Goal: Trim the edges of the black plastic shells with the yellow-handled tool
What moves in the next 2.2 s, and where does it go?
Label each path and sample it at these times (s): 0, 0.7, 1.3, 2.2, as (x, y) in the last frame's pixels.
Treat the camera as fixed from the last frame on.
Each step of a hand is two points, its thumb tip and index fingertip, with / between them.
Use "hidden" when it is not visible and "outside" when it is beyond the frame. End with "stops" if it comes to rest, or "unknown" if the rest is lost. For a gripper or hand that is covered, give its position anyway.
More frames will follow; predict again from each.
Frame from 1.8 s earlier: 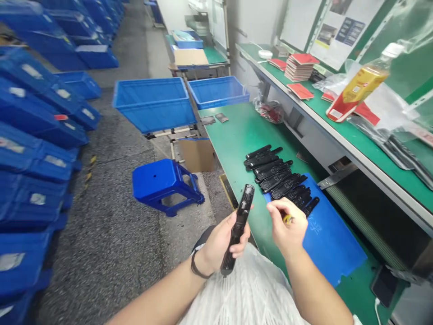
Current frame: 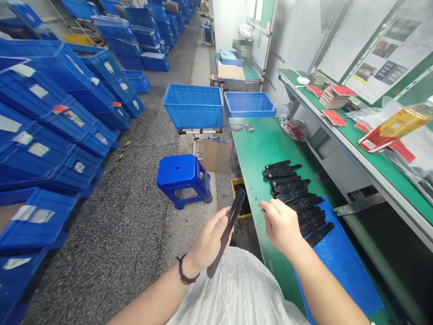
black plastic shell: (227, 233) (235, 247) (234, 239) (236, 226)
yellow-handled trimming tool: (267, 233) (290, 206) (275, 223) (266, 235)
left hand: (229, 216)/(237, 210) (239, 232)/(246, 219) (238, 221)/(244, 211) (235, 205)/(245, 207)
right hand: (265, 210)/(259, 208) (251, 227)/(272, 216) (238, 237)/(256, 229) (227, 254)/(245, 244)

